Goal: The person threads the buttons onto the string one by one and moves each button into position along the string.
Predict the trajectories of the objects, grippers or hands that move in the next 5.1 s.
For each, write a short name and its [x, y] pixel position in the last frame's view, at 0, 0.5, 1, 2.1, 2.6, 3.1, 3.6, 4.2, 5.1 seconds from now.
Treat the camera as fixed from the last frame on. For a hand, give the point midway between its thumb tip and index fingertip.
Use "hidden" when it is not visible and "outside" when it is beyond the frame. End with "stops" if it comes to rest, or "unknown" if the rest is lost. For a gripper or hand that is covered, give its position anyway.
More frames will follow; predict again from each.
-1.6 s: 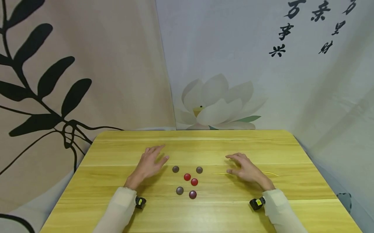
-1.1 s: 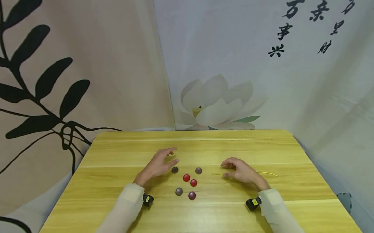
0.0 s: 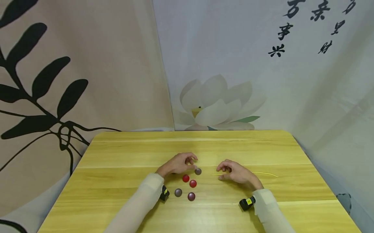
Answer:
gray-brown round button: [198, 172] [198, 172] [198, 172] [197, 171] [198, 170] [197, 167] [194, 163] [193, 158] [192, 155]
thin yellow string: [254, 173] [254, 173] [254, 173] [252, 173] [254, 175] [253, 175] [233, 175] stops
left hand: [194, 164] [195, 166] [196, 169] [194, 170] [193, 170] [193, 167] [190, 162] [189, 158] [187, 155]
right hand: [215, 175] [214, 175] [214, 175] [216, 173] [216, 168] [216, 164] [216, 162] [217, 160] [216, 157]

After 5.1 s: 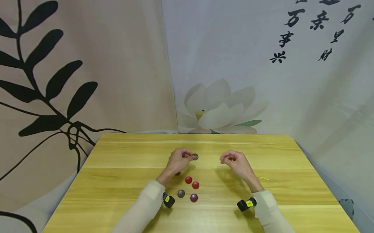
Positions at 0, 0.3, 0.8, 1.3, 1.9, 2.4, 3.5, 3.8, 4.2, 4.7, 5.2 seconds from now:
gray-brown round button: [195, 157] [195, 156] [197, 157] [200, 158] [200, 158] [201, 159] stops
thin yellow string: [235, 172] [234, 172] [232, 172] [230, 172] [246, 176] [244, 176] [241, 175] [241, 176] [240, 176] stops
left hand: [190, 157] [190, 156] [192, 157] [195, 158] [195, 159] stops
right hand: [218, 159] [218, 158] [215, 158] [212, 159] [207, 160] [205, 161] [202, 162] [202, 162] [201, 163] [199, 162] [197, 163]

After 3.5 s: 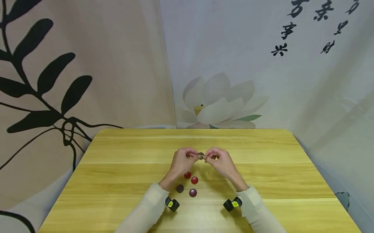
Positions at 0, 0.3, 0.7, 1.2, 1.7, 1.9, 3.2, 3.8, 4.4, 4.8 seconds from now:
thin yellow string: [240, 171] [240, 171] [239, 172] [237, 171] [237, 172] [236, 172] [216, 171] [215, 171] [214, 172] [210, 171]

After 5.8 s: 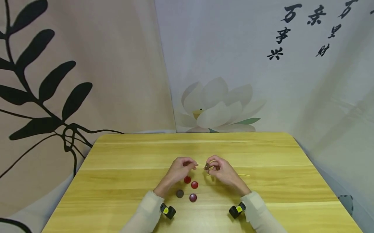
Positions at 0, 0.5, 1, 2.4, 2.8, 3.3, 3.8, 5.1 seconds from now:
gray-brown round button: [207, 166] [210, 167] [212, 167] [222, 166] [224, 168] [224, 169] stops
thin yellow string: [212, 176] [215, 177] [217, 176] [218, 167] [220, 167] [220, 169] stops
right hand: [204, 168] [206, 168] [208, 168] [217, 167] [220, 168] [221, 170] [221, 171] [215, 163]

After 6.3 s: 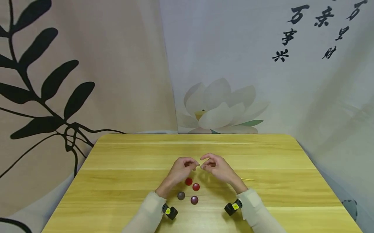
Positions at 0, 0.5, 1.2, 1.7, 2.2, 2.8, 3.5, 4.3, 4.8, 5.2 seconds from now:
thin yellow string: [211, 173] [241, 179] [240, 178] [234, 177] stops
left hand: [194, 164] [195, 164] [188, 162] [175, 166] [174, 169] stops

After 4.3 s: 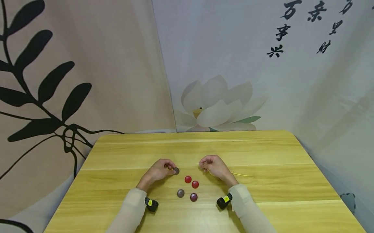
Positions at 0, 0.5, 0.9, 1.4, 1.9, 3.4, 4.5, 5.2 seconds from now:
gray-brown round button: [176, 171] [177, 170] [177, 169] [176, 167] [177, 166] [183, 161] [189, 161] [191, 161]
left hand: [172, 170] [173, 169] [172, 169] [172, 167] [172, 165] [178, 161] [184, 160] [186, 161]

